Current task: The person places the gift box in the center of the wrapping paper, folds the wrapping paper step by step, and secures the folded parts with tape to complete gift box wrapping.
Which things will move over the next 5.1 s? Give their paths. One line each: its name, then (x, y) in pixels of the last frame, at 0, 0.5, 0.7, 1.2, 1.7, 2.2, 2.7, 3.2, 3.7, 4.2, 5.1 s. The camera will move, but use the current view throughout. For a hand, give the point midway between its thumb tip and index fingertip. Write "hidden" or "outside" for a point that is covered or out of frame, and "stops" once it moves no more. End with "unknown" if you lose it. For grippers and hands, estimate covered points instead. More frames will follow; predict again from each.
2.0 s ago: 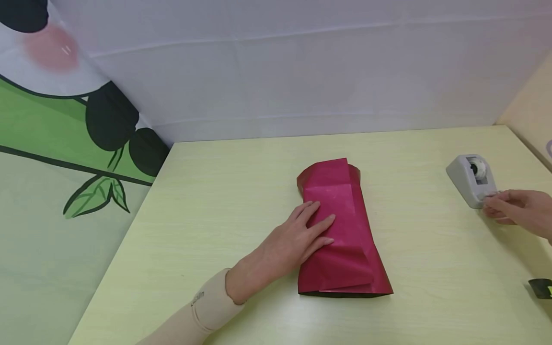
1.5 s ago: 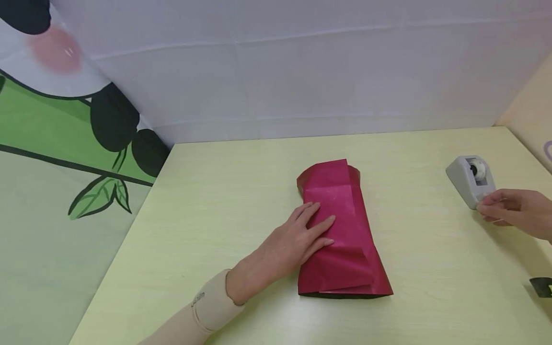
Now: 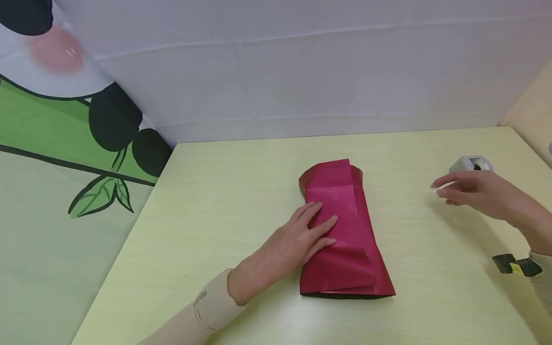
piece of clear tape: (434, 190) (422, 188) (414, 187) (394, 191) (379, 199) (367, 201) (360, 207) (356, 209) stops
right hand: (428, 190) (415, 188) (410, 191) (394, 196) (379, 200) (367, 203) (357, 208) (354, 211) (350, 214) (349, 213) (356, 214)

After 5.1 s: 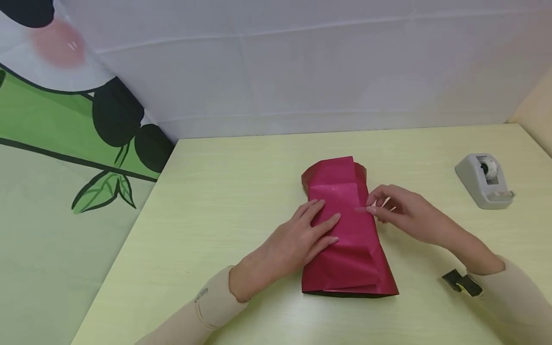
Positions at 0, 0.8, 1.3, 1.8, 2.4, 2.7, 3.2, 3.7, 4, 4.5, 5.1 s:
right hand: (360, 212) (348, 234) (347, 235) (347, 236) (346, 237) (346, 236) (345, 235) (346, 235) (348, 235) (355, 237) (361, 242)

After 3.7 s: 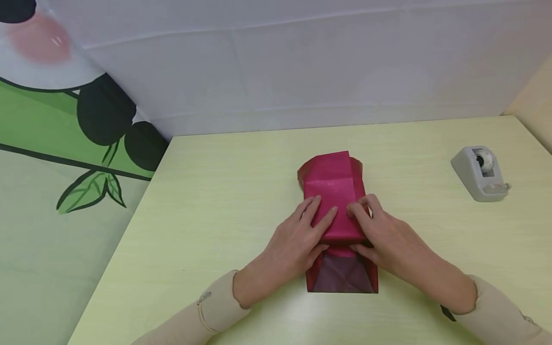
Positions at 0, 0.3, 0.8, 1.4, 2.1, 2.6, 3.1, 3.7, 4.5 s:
right hand: (342, 232) (345, 232) (351, 234) (357, 238) (355, 236) (349, 236) (349, 238) (344, 236) (343, 234)

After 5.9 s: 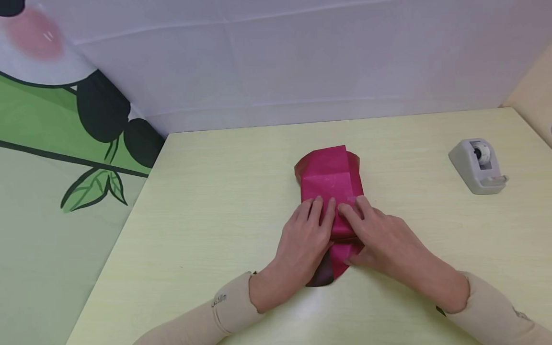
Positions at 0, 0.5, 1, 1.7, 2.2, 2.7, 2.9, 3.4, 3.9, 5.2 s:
left hand: (325, 220) (326, 220) (320, 227) (308, 254) (313, 246) (322, 249) (322, 249) (325, 239) (325, 245) (330, 260)

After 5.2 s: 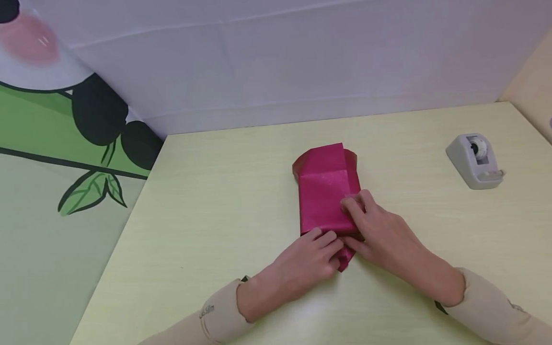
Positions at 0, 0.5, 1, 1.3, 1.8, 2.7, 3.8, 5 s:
left hand: (325, 258) (327, 259) (327, 257) (326, 254) (326, 249) (323, 241) (324, 227) (321, 226)

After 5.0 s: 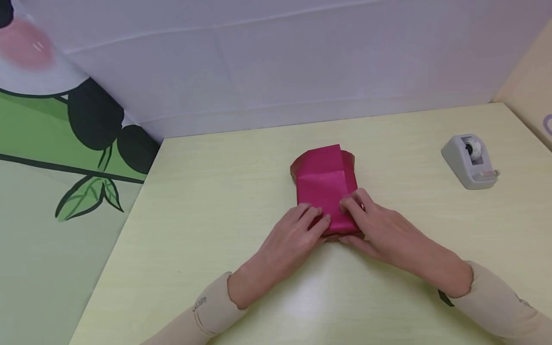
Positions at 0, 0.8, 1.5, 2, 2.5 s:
right hand: (334, 226) (333, 226) (347, 224) (373, 204) (399, 190)

